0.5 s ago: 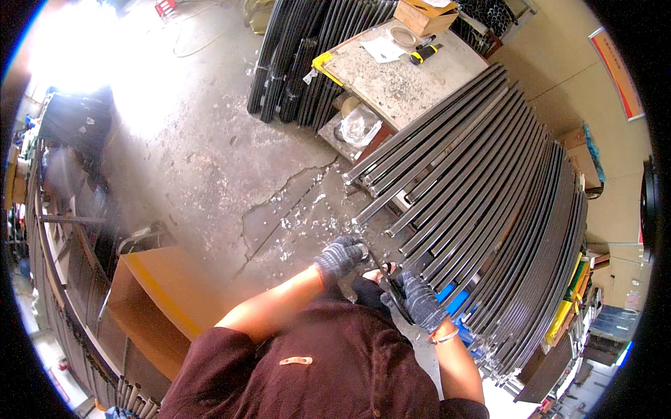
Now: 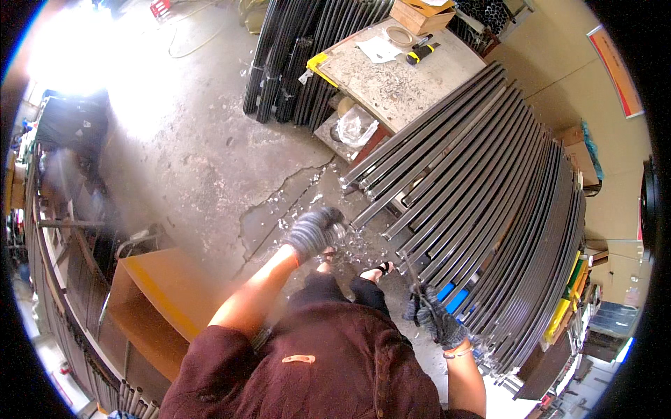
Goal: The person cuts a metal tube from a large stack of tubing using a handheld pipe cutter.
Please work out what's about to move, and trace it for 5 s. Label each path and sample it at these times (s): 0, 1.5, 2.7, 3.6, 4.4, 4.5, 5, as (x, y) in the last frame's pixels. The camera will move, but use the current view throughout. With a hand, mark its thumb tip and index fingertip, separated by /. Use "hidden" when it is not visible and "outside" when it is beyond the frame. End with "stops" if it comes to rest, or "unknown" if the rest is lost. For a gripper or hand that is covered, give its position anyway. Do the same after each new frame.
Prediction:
black-handled scissors: (418, 296) (435, 219) (434, 208) (421, 201) (396, 245) (396, 247) (421, 210)
long dark metal tube: (427, 155) (453, 160) (446, 153) hidden hidden hidden hidden
long dark metal tube: (421, 127) (421, 127) (421, 127) (421, 128) (424, 132) (425, 133) (438, 147)
left hand: (340, 229)/(341, 221) (385, 245)/(386, 235) (379, 235)/(383, 228) (349, 187)/(356, 191) (356, 207)/(358, 198) (356, 207)/(358, 199) (375, 252)/(375, 233)
right hand: (427, 289)/(412, 293) (418, 210)/(430, 202) (418, 192)/(418, 184) (426, 199)/(416, 203) (411, 240)/(395, 253) (414, 244)/(399, 258) (398, 202)/(411, 194)

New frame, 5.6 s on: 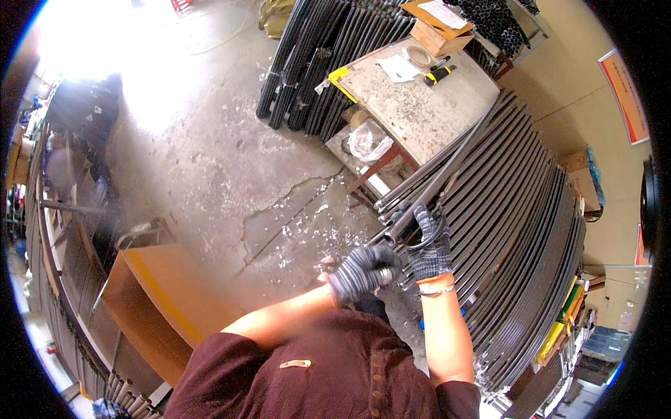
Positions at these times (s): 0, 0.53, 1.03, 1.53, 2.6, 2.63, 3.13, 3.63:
black-handled scissors: (433, 221) (457, 236) (494, 324) (516, 277) (523, 257) stops
long dark metal tube: (450, 168) (449, 161) (440, 126) (457, 128) hidden hidden hidden hidden
bunch of dark metal tubes: (482, 197) (482, 197) (482, 197) (482, 197) (490, 184) (489, 184) (489, 186) (490, 202)
left hand: (390, 276)/(397, 267) (336, 225)/(342, 201) (417, 189)/(412, 147) (406, 184)/(404, 150) (438, 231)/(444, 188) (440, 232)/(441, 188) (435, 238)/(430, 186) (428, 254)/(438, 208)
right hand: (418, 208)/(416, 198) (470, 231)/(454, 235) (488, 330)/(494, 325) (509, 291)/(520, 282) (461, 234)/(491, 235) (458, 232)/(491, 231) (446, 233)/(488, 225) (461, 266)/(481, 260)

